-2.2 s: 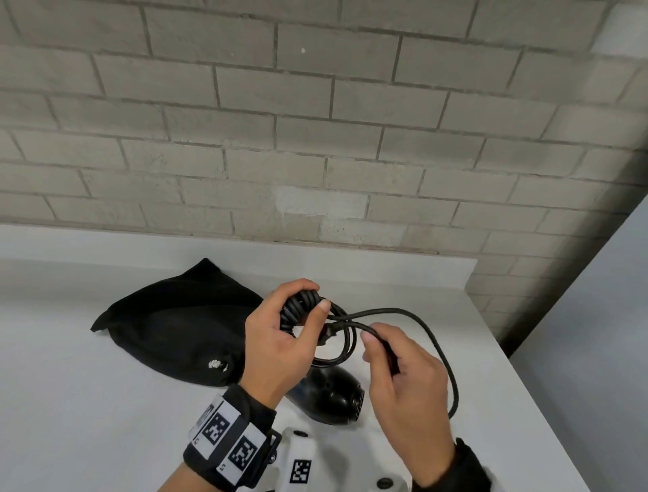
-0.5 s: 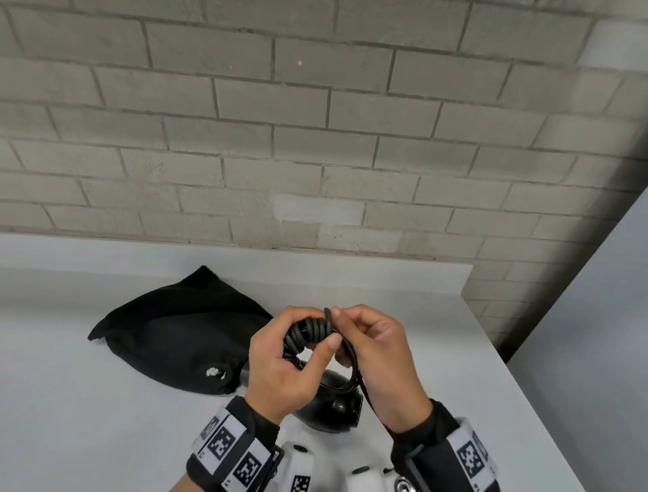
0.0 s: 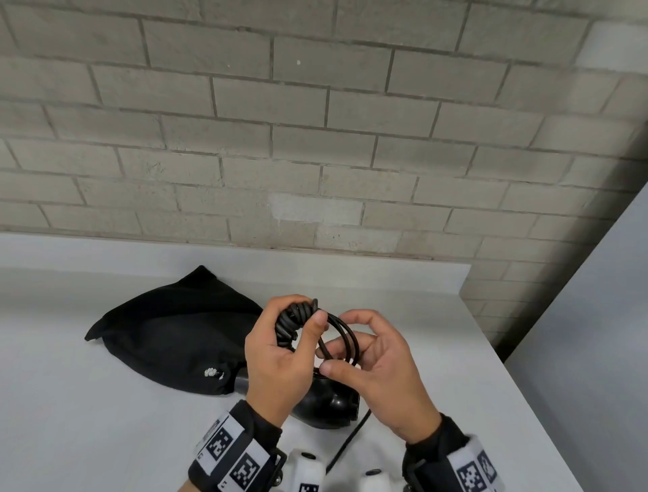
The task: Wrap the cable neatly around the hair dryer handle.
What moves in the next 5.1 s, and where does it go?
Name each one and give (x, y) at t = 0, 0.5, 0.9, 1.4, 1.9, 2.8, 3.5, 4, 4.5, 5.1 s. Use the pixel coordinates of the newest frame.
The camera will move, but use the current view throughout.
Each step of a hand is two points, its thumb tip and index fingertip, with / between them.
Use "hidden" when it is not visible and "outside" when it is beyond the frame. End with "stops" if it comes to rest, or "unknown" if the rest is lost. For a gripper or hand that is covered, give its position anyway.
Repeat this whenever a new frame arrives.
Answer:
black hair dryer with power cord: (322, 394) (323, 394) (321, 391) (324, 390) (320, 389) (326, 388) (325, 385) (333, 389) stops
left hand: (319, 315)/(312, 307) (325, 321)/(311, 306) (317, 312)/(305, 302) (327, 323)/(317, 312) (323, 317)/(314, 307) (328, 317)/(316, 305) (328, 316)/(315, 307) (341, 321)/(326, 310) (341, 322)/(325, 311) (341, 317)/(326, 304)
right hand: (322, 365)/(334, 323) (327, 350)/(322, 361) (346, 342)/(345, 353) (396, 318)/(385, 347) (342, 379)/(342, 364) (352, 383)/(353, 365) (471, 361)/(468, 354) (371, 385)/(372, 358) (369, 388)/(365, 382) (351, 370)/(353, 383)

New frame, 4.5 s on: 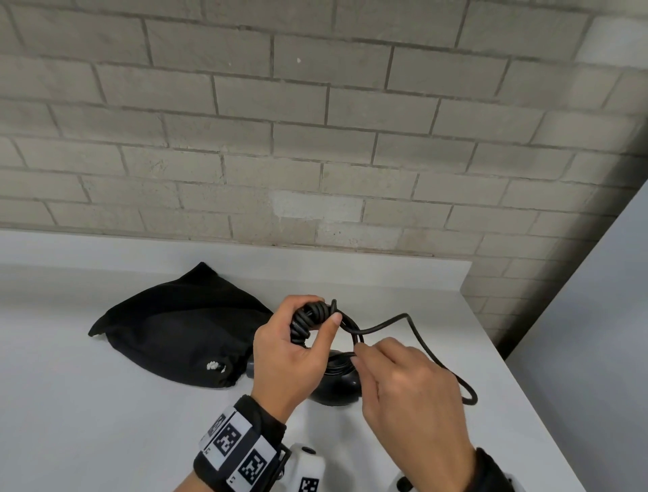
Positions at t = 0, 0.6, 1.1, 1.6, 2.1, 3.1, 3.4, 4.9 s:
left hand: (339, 315)/(324, 305) (340, 310)/(325, 298) (346, 312)/(331, 302) (330, 311)/(315, 304) (322, 313)/(314, 303) (333, 323)/(327, 301) (349, 342)/(336, 316) (335, 331)/(339, 299)
right hand: (367, 380)/(363, 374) (350, 362)/(351, 375) (393, 338)/(386, 357) (435, 311)/(423, 313) (425, 422)/(423, 422) (368, 304)/(365, 304) (353, 285)/(350, 288) (337, 357)/(336, 337)

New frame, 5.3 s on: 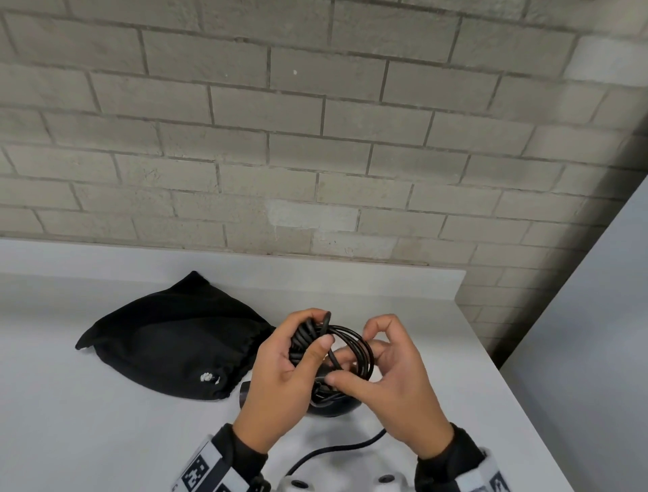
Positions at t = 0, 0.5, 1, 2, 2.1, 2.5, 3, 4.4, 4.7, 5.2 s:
black hair dryer with power cord: (324, 390) (328, 384) (327, 380) (335, 383) (335, 384) (338, 385) (337, 382) (333, 382) (331, 384) (338, 380)
left hand: (330, 337)/(329, 320) (335, 336)/(335, 301) (332, 327)/(328, 310) (339, 332)/(336, 315) (338, 332)/(335, 315) (343, 337)/(341, 325) (340, 330)/(337, 317) (336, 325)/(333, 313) (330, 321)/(327, 311) (362, 368)/(347, 337)
right hand: (331, 375)/(360, 340) (338, 357)/(340, 383) (355, 380)/(358, 372) (365, 401)/(366, 371) (363, 392)/(360, 375) (445, 303)/(435, 292) (380, 375)/(379, 363) (384, 404)/(398, 351) (386, 443)/(385, 399) (385, 283)/(381, 291)

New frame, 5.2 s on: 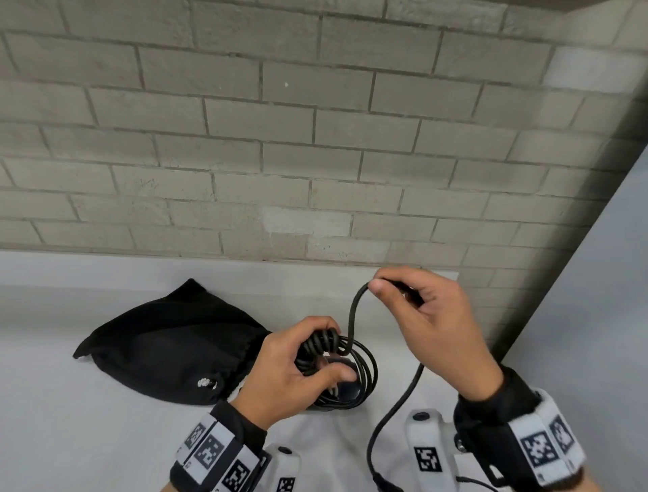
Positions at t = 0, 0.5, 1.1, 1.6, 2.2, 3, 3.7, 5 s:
black hair dryer with power cord: (330, 377) (332, 385) (321, 382) (320, 385) (317, 384) (325, 381) (326, 379) (330, 383)
left hand: (354, 366)/(339, 337) (334, 349)/(327, 341) (321, 334)/(321, 324) (328, 344)/(335, 332) (314, 335)/(315, 339) (322, 334)/(323, 348) (327, 330)/(330, 337) (329, 339)/(332, 344)
right hand: (373, 283)/(369, 291) (337, 326)/(334, 329) (349, 366)/(338, 371) (342, 369)/(341, 391) (321, 406)/(342, 376) (354, 339)/(366, 381) (400, 339)/(359, 339) (455, 358)/(421, 332)

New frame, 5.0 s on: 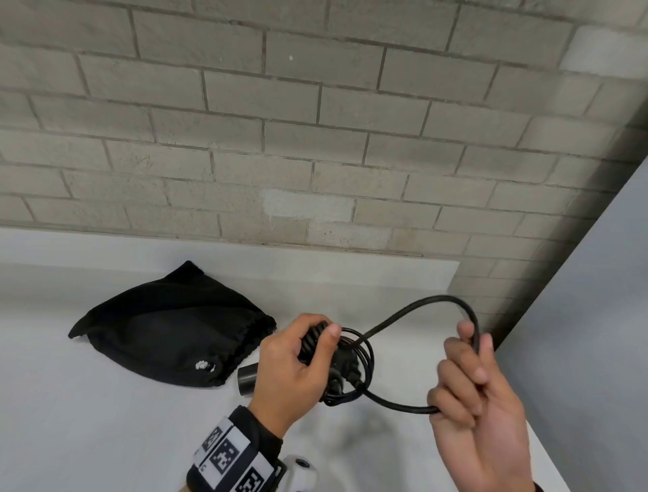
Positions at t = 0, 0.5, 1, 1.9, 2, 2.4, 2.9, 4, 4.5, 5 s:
left hand: (332, 325)/(334, 331) (335, 325)/(336, 333) (355, 338)/(351, 340) (343, 334)/(334, 331) (342, 331)/(333, 329) (352, 347)/(346, 340) (355, 358)/(349, 355) (337, 330)/(334, 336) (337, 332)/(330, 326) (337, 323)/(332, 328)
right hand: (459, 347)/(426, 320) (445, 362)/(426, 359) (470, 303)/(456, 306) (418, 380)/(418, 365) (395, 393)/(400, 369) (384, 345)/(383, 345) (355, 330)/(346, 335) (339, 370)/(331, 378) (360, 349)/(350, 379) (365, 397)/(351, 381)

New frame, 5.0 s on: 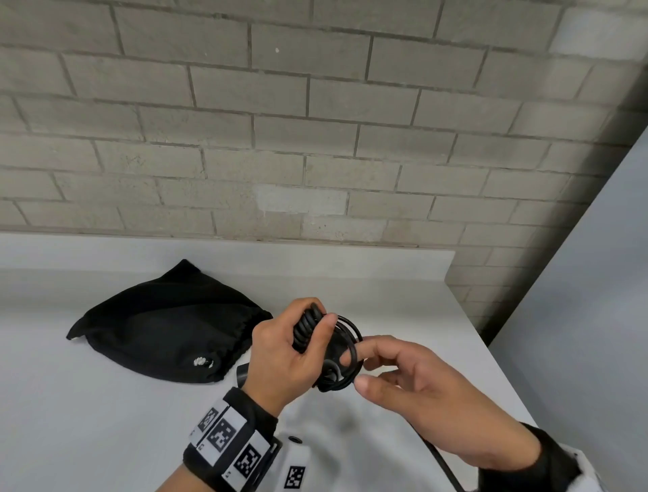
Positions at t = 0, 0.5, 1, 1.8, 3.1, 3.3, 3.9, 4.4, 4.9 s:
black hair dryer with power cord: (328, 359) (324, 355) (331, 356) (335, 358) (330, 362) (335, 363) (327, 364) (327, 373) (327, 373)
left hand: (329, 314)/(324, 319) (315, 305)/(315, 322) (331, 308)/(326, 322) (342, 315)/(333, 320) (337, 327)/(333, 336) (345, 331)/(342, 338) (335, 326)/(328, 332) (350, 349)/(344, 348) (360, 368)/(345, 364)
right hand: (356, 384)/(342, 370) (421, 365)/(419, 365) (337, 377)/(346, 364) (351, 416)/(356, 373) (445, 348)/(415, 350) (447, 341)/(410, 339) (441, 325)/(425, 334) (393, 381)/(393, 373) (362, 300)/(358, 308)

